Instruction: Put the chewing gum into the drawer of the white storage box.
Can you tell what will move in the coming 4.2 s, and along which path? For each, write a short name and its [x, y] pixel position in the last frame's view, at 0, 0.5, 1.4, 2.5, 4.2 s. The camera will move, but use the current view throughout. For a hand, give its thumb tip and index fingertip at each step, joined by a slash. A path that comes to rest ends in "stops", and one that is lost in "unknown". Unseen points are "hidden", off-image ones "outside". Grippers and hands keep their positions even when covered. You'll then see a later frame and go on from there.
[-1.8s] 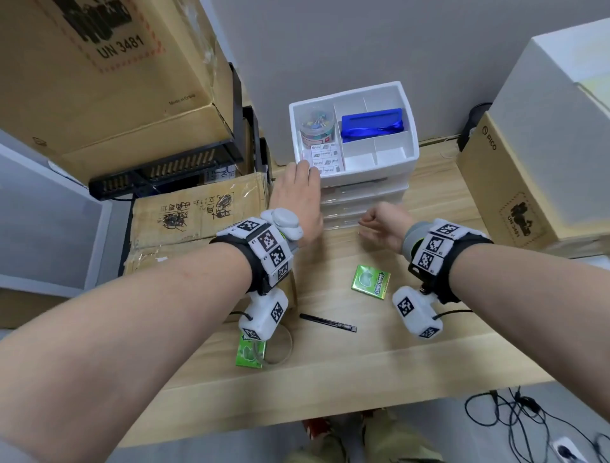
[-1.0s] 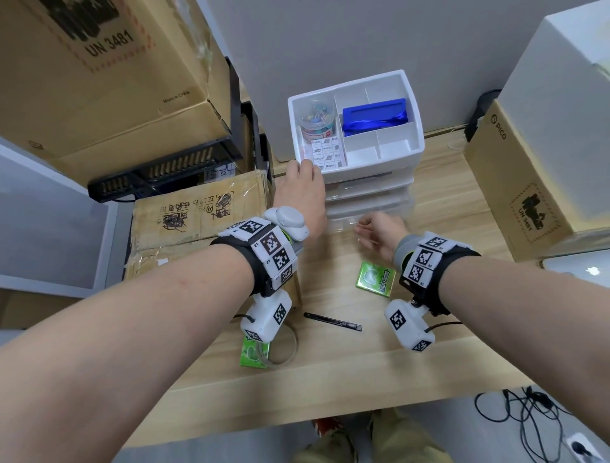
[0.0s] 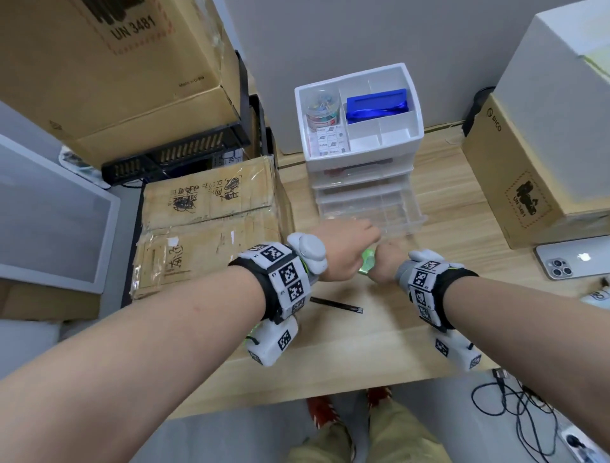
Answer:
green chewing gum pack: [368, 260] [352, 280] [322, 295] [372, 221] [388, 167]
green chewing gum pack: [259, 326] [259, 326] [243, 340] [355, 276] [355, 146]
left hand: [355, 251]/[367, 242] [299, 355]/[300, 347] [238, 356]/[241, 327] [338, 294]/[338, 254] [323, 203]/[317, 192]
right hand: [370, 269]/[380, 261] [359, 304]/[367, 274] [330, 314]/[343, 287] [367, 220]/[374, 214] [368, 235]/[364, 238]

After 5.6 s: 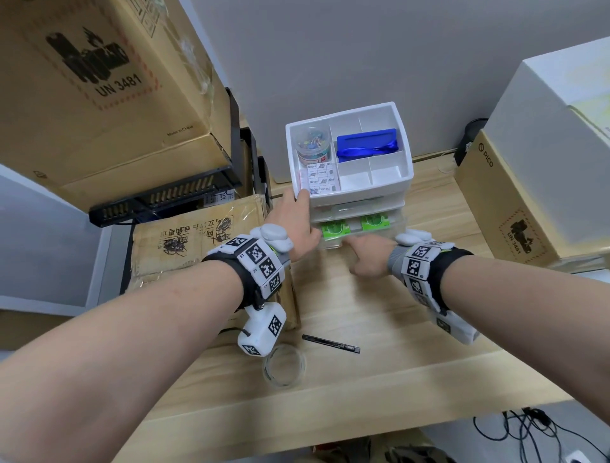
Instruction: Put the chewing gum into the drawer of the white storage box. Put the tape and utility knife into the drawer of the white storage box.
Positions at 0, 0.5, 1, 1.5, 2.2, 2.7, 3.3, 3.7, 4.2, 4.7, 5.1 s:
clear plastic drawer: [357, 230] [358, 215] [359, 224] stops
clear plastic drawer: hidden [335, 238] [335, 238] [335, 238] [354, 238] [354, 242] [362, 253] stops
clear tape roll: [284, 366] [284, 366] [284, 366] [284, 366] [284, 366] [284, 366] [284, 366] [284, 366] [296, 356] [308, 346] [350, 265]
black utility knife: [331, 344] [331, 344] [331, 344] [331, 344] [331, 344] [331, 344] [331, 344] [331, 344] [326, 345] [356, 338] [397, 264]
left hand: [313, 226]/[306, 201] [311, 199]/[302, 203] [316, 197]/[304, 203] [321, 203]/[305, 200] [320, 205]/[305, 204] [318, 206]/[305, 206] [318, 205]/[306, 203] [327, 277]/[327, 269] [292, 377]/[297, 364] [311, 375]/[320, 361] [342, 296]/[353, 273]
right hand: [354, 266]/[345, 241] [347, 247]/[344, 227] [353, 251]/[350, 236] [349, 256]/[345, 237] [354, 247]/[350, 243] [357, 260]/[350, 246] [364, 289]/[360, 277] [355, 327]/[349, 329] [350, 345]/[343, 341] [374, 356]/[374, 352] [403, 278]/[412, 284]

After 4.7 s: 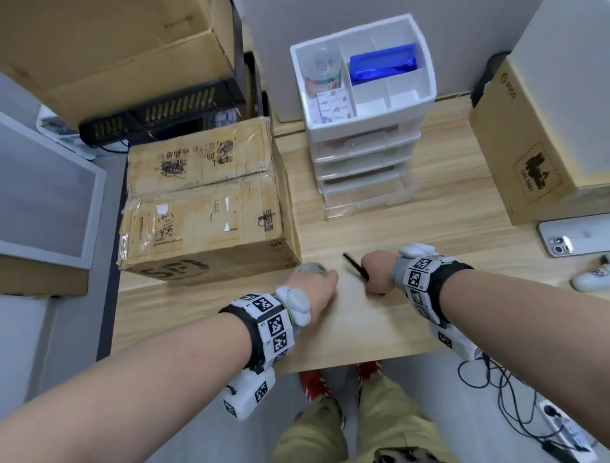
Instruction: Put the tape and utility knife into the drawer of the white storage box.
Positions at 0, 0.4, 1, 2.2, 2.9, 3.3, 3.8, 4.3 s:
clear plastic drawer: [368, 194] [368, 194] [368, 194] [368, 194] [368, 194] [368, 194] [365, 185] [365, 177]
clear tape roll: [312, 272] [361, 185] [356, 172] [357, 177] [350, 180] [350, 175] [349, 167] [349, 167]
black utility knife: [359, 268] [411, 183] [404, 162] [385, 161] [389, 156] [394, 149] stops
left hand: [314, 298]/[323, 286] [351, 216]/[363, 195] [347, 190]/[353, 184] [337, 187]/[349, 178] [347, 206]/[354, 186] [345, 195]/[341, 195] [353, 137]/[320, 166] [313, 104]/[297, 112]
right hand: [376, 286]/[377, 284] [414, 205]/[424, 208] [406, 180]/[414, 185] [394, 180]/[392, 176] [393, 181]/[389, 179] [381, 193]/[385, 195] [375, 208]/[368, 195] [373, 200]/[365, 189]

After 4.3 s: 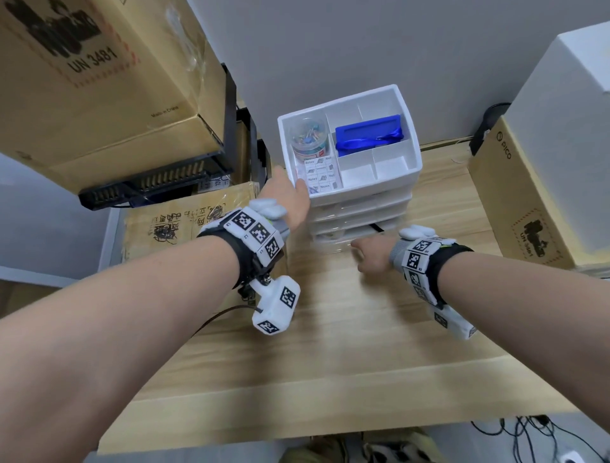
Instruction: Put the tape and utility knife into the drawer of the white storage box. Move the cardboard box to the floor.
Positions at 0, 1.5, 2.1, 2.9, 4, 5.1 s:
taped cardboard box: [186, 239] [186, 239] [195, 271] [213, 281] [210, 279] outside
left hand: [298, 178]/[284, 183] [280, 183]/[269, 189] [111, 269]/[113, 279] [146, 335]/[150, 345] [137, 294]/[176, 304] outside
right hand: [363, 263]/[357, 248] [342, 255]/[339, 235] [279, 271]/[275, 249] [298, 273]/[297, 271] [271, 253]/[276, 272] [78, 359]/[66, 407]

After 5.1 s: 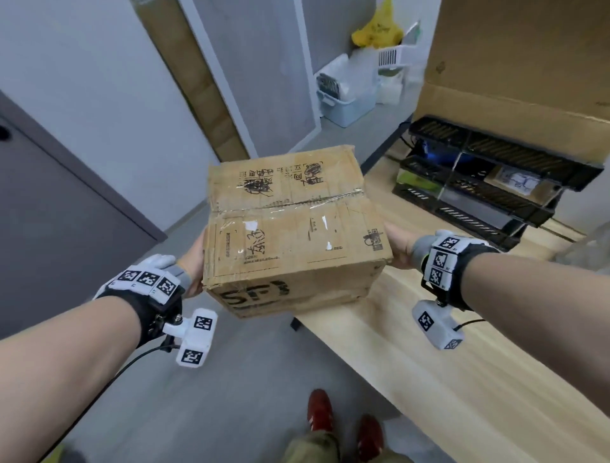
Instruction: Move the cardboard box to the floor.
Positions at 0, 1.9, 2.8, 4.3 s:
taped cardboard box: [294, 229] outside [8, 404] [53, 434]
left hand: [227, 223]/[238, 246] outside outside outside/[5, 437]
right hand: [362, 224]/[352, 248] outside outside outside/[11, 396]

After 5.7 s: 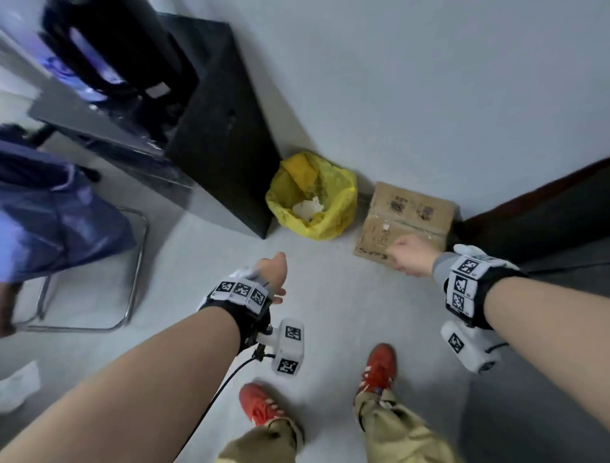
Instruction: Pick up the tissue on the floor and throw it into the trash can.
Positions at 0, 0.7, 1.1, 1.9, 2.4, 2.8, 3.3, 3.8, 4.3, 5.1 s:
large white tissue: [17, 387] [17, 387] [17, 387] [17, 387] [8, 399] [16, 397] [36, 397] [41, 401] [12, 404] outside
small white tissue: hidden [23, 456] [23, 456] [23, 456] [25, 455] [30, 455] [41, 430] hidden hidden hidden
left hand: [278, 257]/[279, 271] outside outside outside [15, 448]/[22, 454] [29, 434]/[37, 438] [20, 424]/[31, 431] outside/[6, 410] outside outside
right hand: [388, 251]/[385, 260] outside outside outside outside [16, 404]/[18, 401] [27, 404]/[29, 396] [9, 412]/[9, 416] outside outside

